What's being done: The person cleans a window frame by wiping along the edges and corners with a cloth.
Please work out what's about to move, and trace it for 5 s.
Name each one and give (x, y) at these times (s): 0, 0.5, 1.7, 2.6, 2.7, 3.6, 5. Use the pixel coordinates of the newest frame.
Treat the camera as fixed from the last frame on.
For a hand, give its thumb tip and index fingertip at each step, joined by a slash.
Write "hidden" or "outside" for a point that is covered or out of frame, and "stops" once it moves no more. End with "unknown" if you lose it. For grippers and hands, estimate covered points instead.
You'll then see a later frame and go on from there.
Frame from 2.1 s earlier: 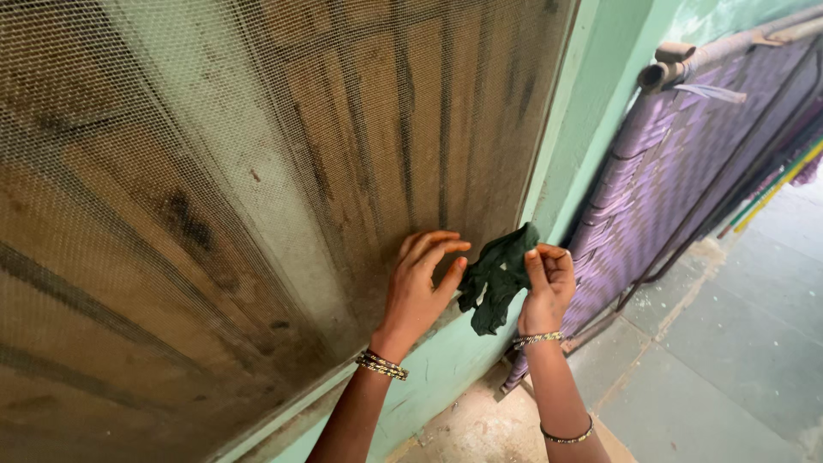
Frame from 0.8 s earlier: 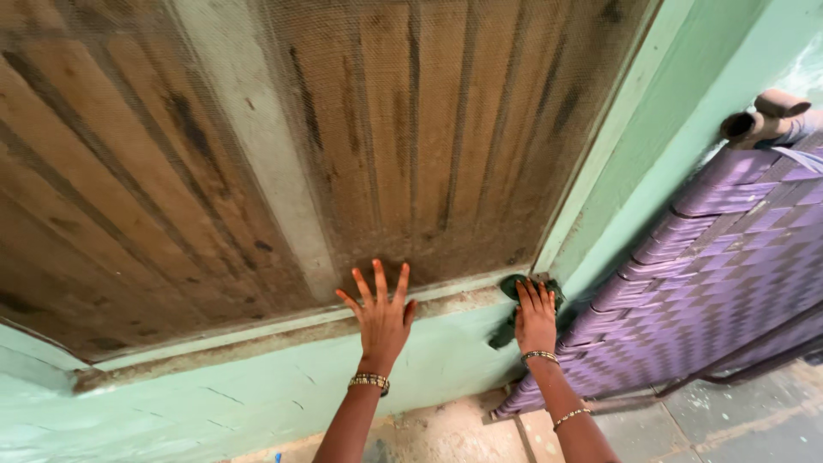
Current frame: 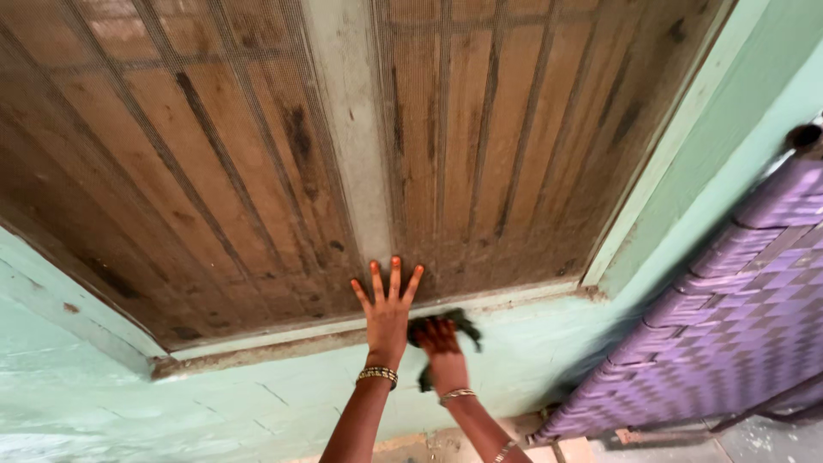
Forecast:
dark green cleaning cloth: (442, 332) (505, 319) (429, 329) (391, 375) (408, 369) (344, 343) (349, 355)
left hand: (384, 309)/(418, 265) (373, 316)/(411, 277) (379, 327)/(400, 280) (306, 378)/(305, 324) (303, 382)/(304, 327) (294, 378)/(276, 333) (353, 420)/(315, 349)
right hand: (432, 349)/(420, 329) (506, 335)/(494, 317) (417, 345)/(405, 331) (404, 337)/(389, 325) (427, 336)/(417, 317) (340, 351)/(317, 344) (373, 343)/(379, 327)

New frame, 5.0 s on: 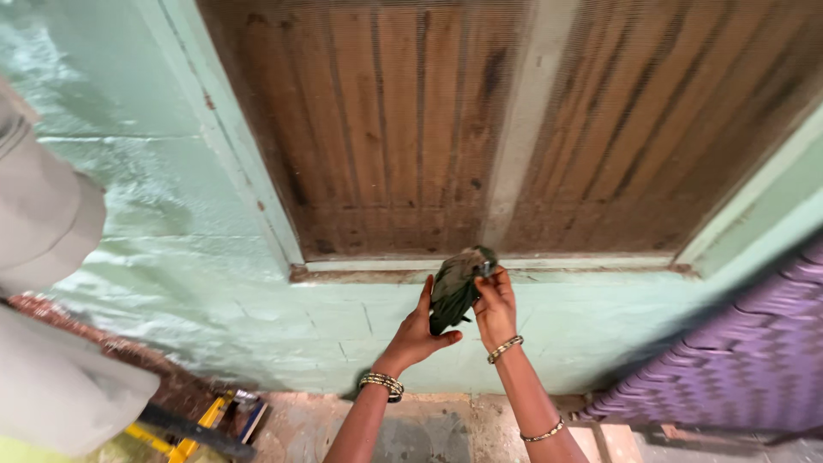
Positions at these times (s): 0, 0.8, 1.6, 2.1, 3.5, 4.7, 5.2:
dark green cleaning cloth: (458, 286) (547, 285) (766, 321) (746, 332) (718, 288) (685, 313) (681, 309)
left hand: (459, 337)/(428, 275) (534, 287)/(529, 270) (756, 290)/(746, 268) (693, 302)/(689, 275) (631, 291)/(633, 250) (579, 297)/(595, 258) (575, 298)/(587, 259)
right hand: (480, 280)/(487, 267) (590, 277)/(595, 283) (768, 307)/(790, 275) (760, 307)/(776, 296) (722, 278)/(721, 252) (692, 314)/(690, 290) (676, 307)/(687, 280)

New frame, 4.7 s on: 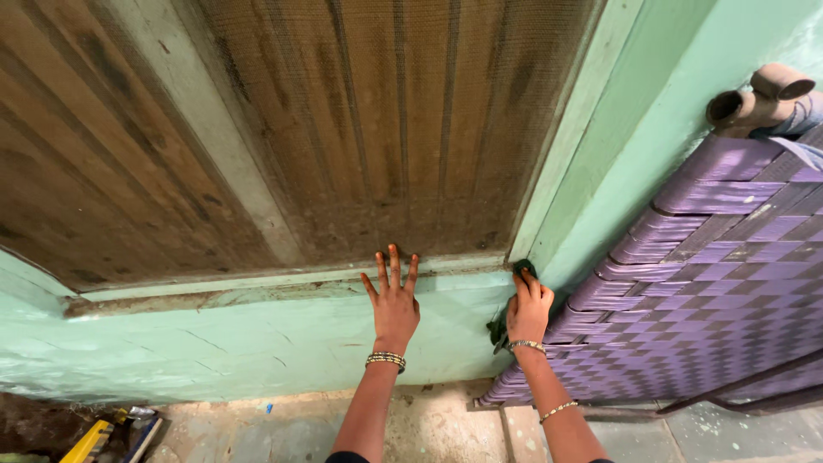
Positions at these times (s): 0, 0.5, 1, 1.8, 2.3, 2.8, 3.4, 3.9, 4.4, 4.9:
dark green cleaning cloth: (512, 298) (507, 295) (451, 325) (451, 324) (507, 303) (414, 321) (478, 283) (477, 286) (418, 290) (505, 284)
left hand: (404, 295)/(413, 253) (402, 295)/(408, 254) (397, 298)/(403, 256) (364, 291)/(355, 245) (366, 289)/(355, 246) (363, 290)/(355, 245) (364, 289)/(356, 246) (355, 287)/(356, 245) (353, 289)/(355, 246) (362, 290)/(358, 248)
right hand: (518, 298)/(515, 274) (504, 292)/(510, 265) (472, 299)/(463, 267) (481, 299)/(474, 266) (483, 294)/(488, 260) (441, 301)/(425, 280) (485, 292)/(483, 268) (455, 285)/(452, 266) (419, 292)/(407, 275) (516, 287)/(506, 269)

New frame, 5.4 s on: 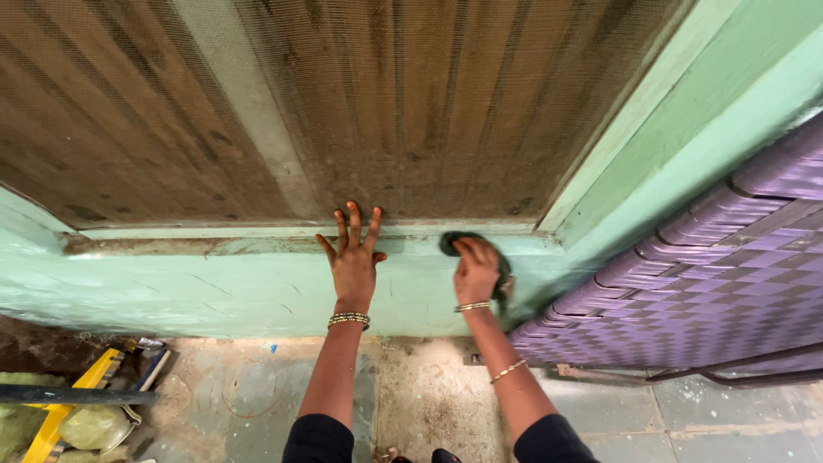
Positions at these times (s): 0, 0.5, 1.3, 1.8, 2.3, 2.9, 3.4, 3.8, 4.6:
dark green cleaning cloth: (484, 261) (449, 253) (372, 262) (366, 290) (390, 312) (418, 300) (454, 287) (498, 243) (460, 249)
left hand: (381, 251)/(377, 208) (368, 259)/(369, 216) (278, 257)/(302, 215) (319, 283)/(320, 243) (386, 344)/(386, 324) (427, 308)/(420, 285) (456, 285)/(451, 255) (427, 283)/(415, 237) (388, 297)/(371, 249)
right hand: (467, 257)/(459, 242) (441, 258)/(431, 244) (359, 265)/(345, 251) (378, 279)/(366, 264) (422, 275)/(425, 254) (489, 284)/(486, 269) (461, 288)/(468, 253) (496, 257)/(495, 235) (437, 258)/(433, 243)

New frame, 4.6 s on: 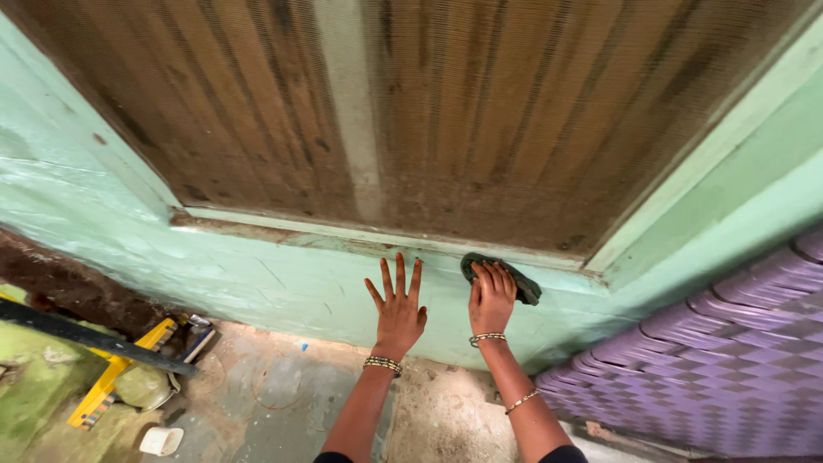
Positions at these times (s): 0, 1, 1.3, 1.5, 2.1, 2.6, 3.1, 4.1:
dark green cleaning cloth: (502, 275) (411, 271) (416, 265) (395, 263) (401, 255) (293, 266) (208, 251) (386, 310)
left hand: (423, 309)/(416, 260) (326, 312)/(305, 261) (298, 312)/(271, 264) (285, 314)/(252, 266) (280, 309)/(245, 262) (152, 255)/(67, 209) outside (356, 431)/(344, 415)
right hand: (477, 280)/(475, 266) (404, 263)/(405, 252) (399, 263)/(398, 252) (383, 258)/(380, 247) (402, 260)/(398, 249) (303, 242)/(298, 230) (217, 220)/(213, 206) (395, 286)/(389, 272)

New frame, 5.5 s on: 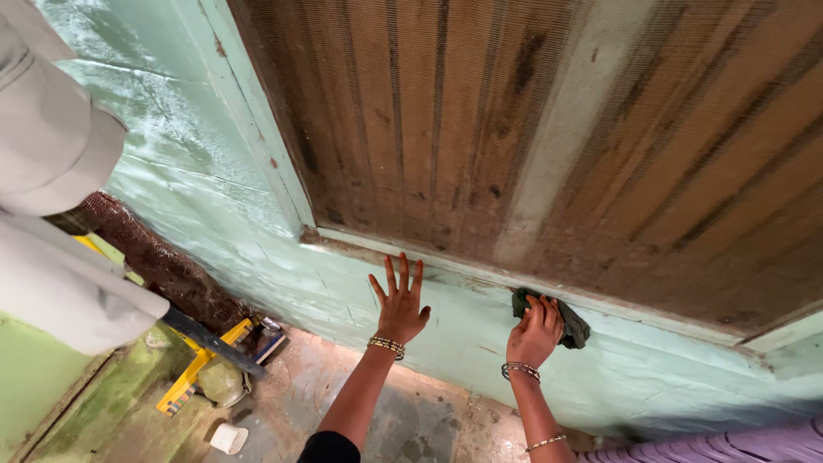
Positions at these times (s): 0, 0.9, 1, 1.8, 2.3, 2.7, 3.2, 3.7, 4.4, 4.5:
dark green cleaning cloth: (553, 315) (491, 295) (485, 292) (446, 304) (505, 317) (527, 304) (516, 298) (517, 302) (466, 286) (457, 284)
left hand: (430, 309)/(418, 259) (400, 304)/(390, 255) (400, 306)/(389, 258) (420, 326)/(406, 275) (462, 328)/(451, 302) (484, 299)/(478, 279) (483, 302)/(484, 281) (464, 303)/(478, 279) (376, 282)/(364, 242) (368, 282)/(349, 242)
right hand: (530, 310)/(531, 297) (471, 293)/(470, 279) (462, 291)/(461, 277) (466, 298)/(465, 276) (549, 312)/(532, 299) (544, 313)/(569, 297) (533, 329)/(525, 294) (483, 306)/(506, 285) (437, 283)/(442, 266) (429, 281)/(433, 263)

